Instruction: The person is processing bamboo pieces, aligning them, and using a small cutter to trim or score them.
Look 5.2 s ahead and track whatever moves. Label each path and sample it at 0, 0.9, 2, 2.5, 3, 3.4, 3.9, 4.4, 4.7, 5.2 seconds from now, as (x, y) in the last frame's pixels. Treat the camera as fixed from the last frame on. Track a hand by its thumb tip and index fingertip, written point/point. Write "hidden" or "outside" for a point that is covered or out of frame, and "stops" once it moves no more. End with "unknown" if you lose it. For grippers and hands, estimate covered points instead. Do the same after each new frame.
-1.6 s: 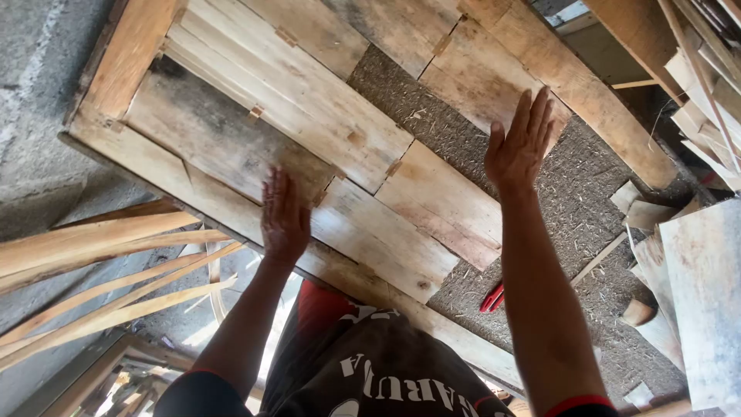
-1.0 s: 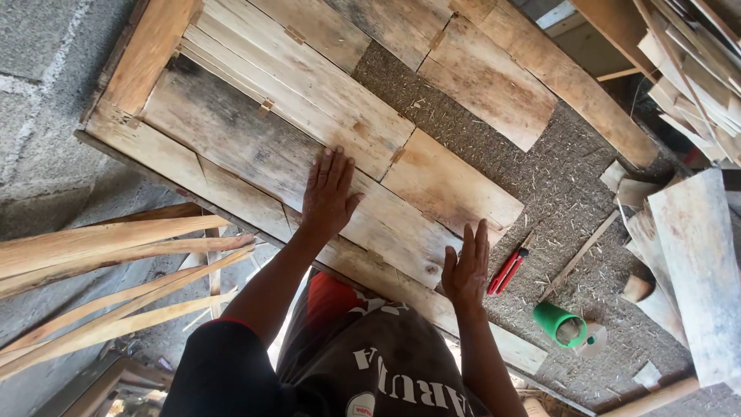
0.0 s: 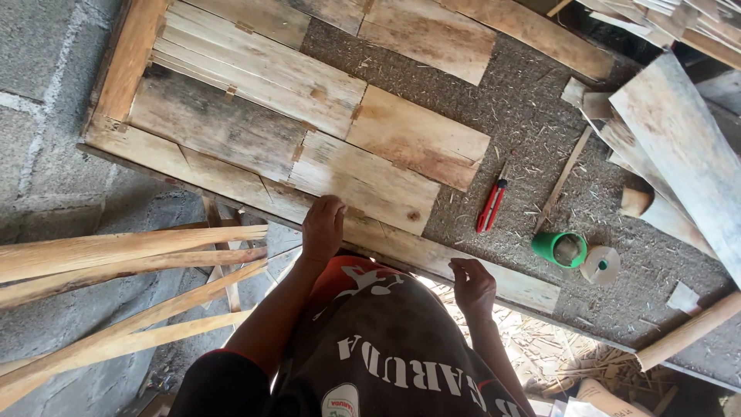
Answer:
small piece of brown tape: (318, 93) (318, 93) hidden hidden (516, 266) (552, 288) (587, 298) (605, 285) (598, 269) (591, 268)
left hand: (343, 208)/(340, 205) (347, 217)/(335, 196) (322, 91)/(327, 87) (409, 175)/(413, 177) (506, 257)/(504, 254) (538, 280)/(542, 267) (565, 275)/(565, 275) (572, 267)/(572, 267) (566, 251)/(568, 240) (565, 253)/(526, 232)
right hand: (455, 264)/(454, 261) (483, 288)/(484, 281) (457, 276)/(458, 269) (455, 249)/(456, 242) (507, 262)/(510, 255) (534, 279)/(535, 277) (563, 285)/(564, 282) (579, 276)/(589, 273) (575, 264)/(593, 265) (571, 258)/(588, 268)

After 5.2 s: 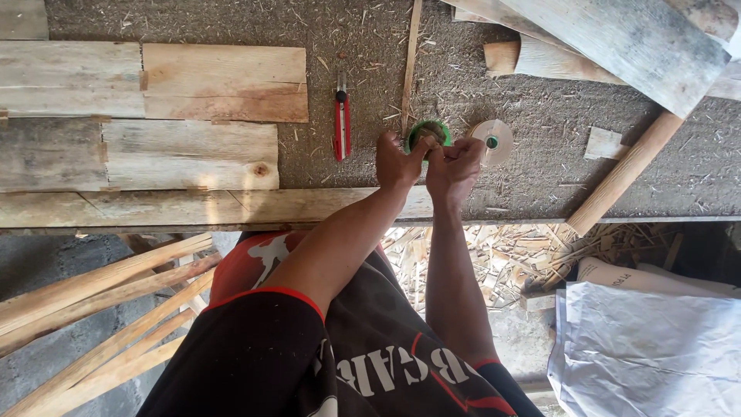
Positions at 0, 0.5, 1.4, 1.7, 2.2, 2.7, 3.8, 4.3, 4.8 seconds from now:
small piece of brown tape: (438, 145) (434, 146) (432, 134) (424, 130) (418, 137) (416, 136) hidden (230, 139) (162, 106)
left hand: (433, 140)/(395, 136) (430, 137)/(397, 136) (418, 113)/(399, 113) (418, 117)/(416, 119) (408, 124)/(410, 113) (410, 127)/(405, 112) (321, 167)/(311, 134) (189, 155)/(174, 142) (147, 146)/(134, 121)
right hand: (438, 142)/(457, 145) (433, 140)/(456, 151) (444, 142)/(462, 138) (438, 136)/(452, 133) (436, 137)/(454, 131) (422, 133)/(442, 127) (341, 165)/(342, 165) (237, 139)/(243, 137) (160, 106)/(170, 106)

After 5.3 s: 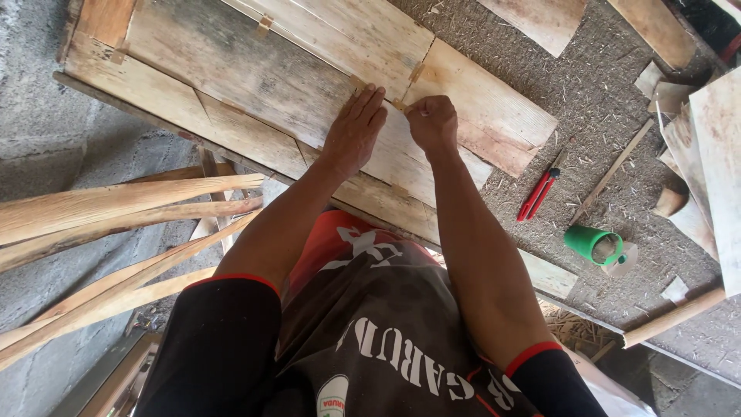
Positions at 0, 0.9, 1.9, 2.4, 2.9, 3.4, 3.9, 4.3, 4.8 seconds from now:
left hand: (374, 127)/(382, 106) (380, 132)/(391, 98) (387, 129)/(392, 97) (388, 130)/(387, 98) (389, 130)/(380, 112) (389, 130)/(392, 97) stops
right hand: (407, 109)/(413, 113) (408, 107)/(416, 114) (405, 107)/(414, 116) (408, 107)/(415, 114) (411, 109)/(414, 114) (409, 108)/(417, 115) (422, 106)/(425, 111) (421, 144)/(403, 101) (422, 148)/(410, 108)

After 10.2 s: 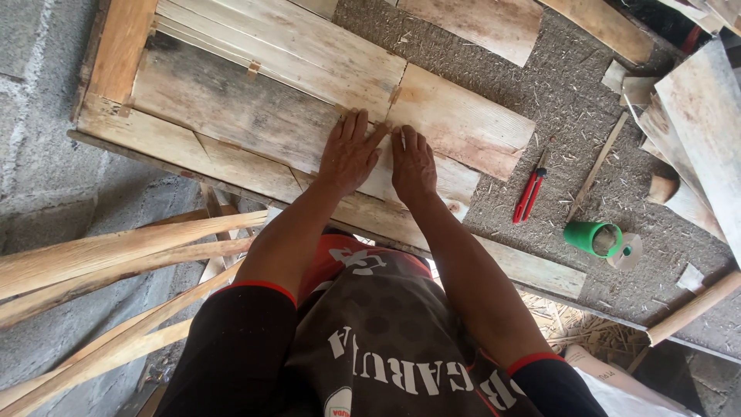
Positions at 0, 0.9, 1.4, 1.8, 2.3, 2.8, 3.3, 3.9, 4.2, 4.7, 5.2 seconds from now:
left hand: (377, 150)/(384, 117) (379, 149)/(371, 119) (373, 145)/(367, 117) (374, 146)/(364, 114) (378, 149)/(373, 113) (382, 155)/(386, 120) (382, 162)/(384, 129) (387, 172)/(367, 128) (389, 172)/(383, 134) (389, 176)/(361, 124) (393, 173)/(382, 130)
right hand: (402, 159)/(398, 129) (402, 158)/(398, 124) (401, 158)/(393, 125) (399, 158)/(395, 121) (400, 157)/(400, 131) (399, 163)/(401, 137) (411, 173)/(411, 154) (467, 246)/(464, 216) (485, 274)/(486, 254) (488, 282)/(487, 265) (493, 282)/(494, 268)

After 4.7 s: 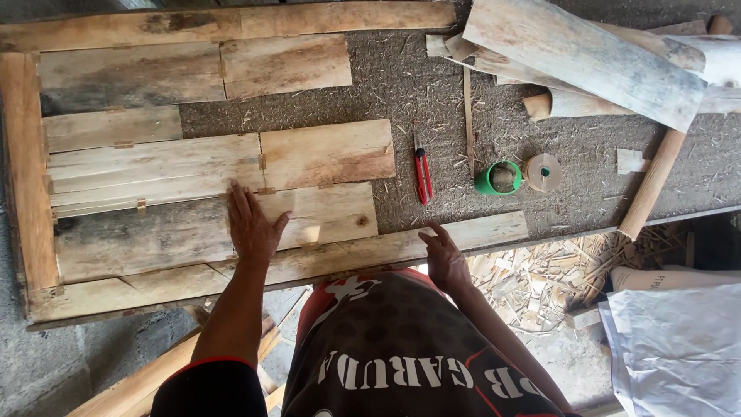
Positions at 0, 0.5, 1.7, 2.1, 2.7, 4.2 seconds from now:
rolled orange-brown veneer strip: (652, 183) (652, 183) (652, 183) (654, 166) (629, 153) (608, 160)
left hand: (292, 213)/(244, 188) (293, 208)/(262, 182) (322, 283)/(286, 270) (315, 289)/(279, 281) (324, 265)/(302, 253) (349, 250)/(333, 226)
right hand: (430, 249)/(420, 235) (440, 247)/(433, 234) (582, 216)/(609, 207) (599, 215)/(626, 218) (581, 195)/(603, 191) (639, 156)/(661, 137)

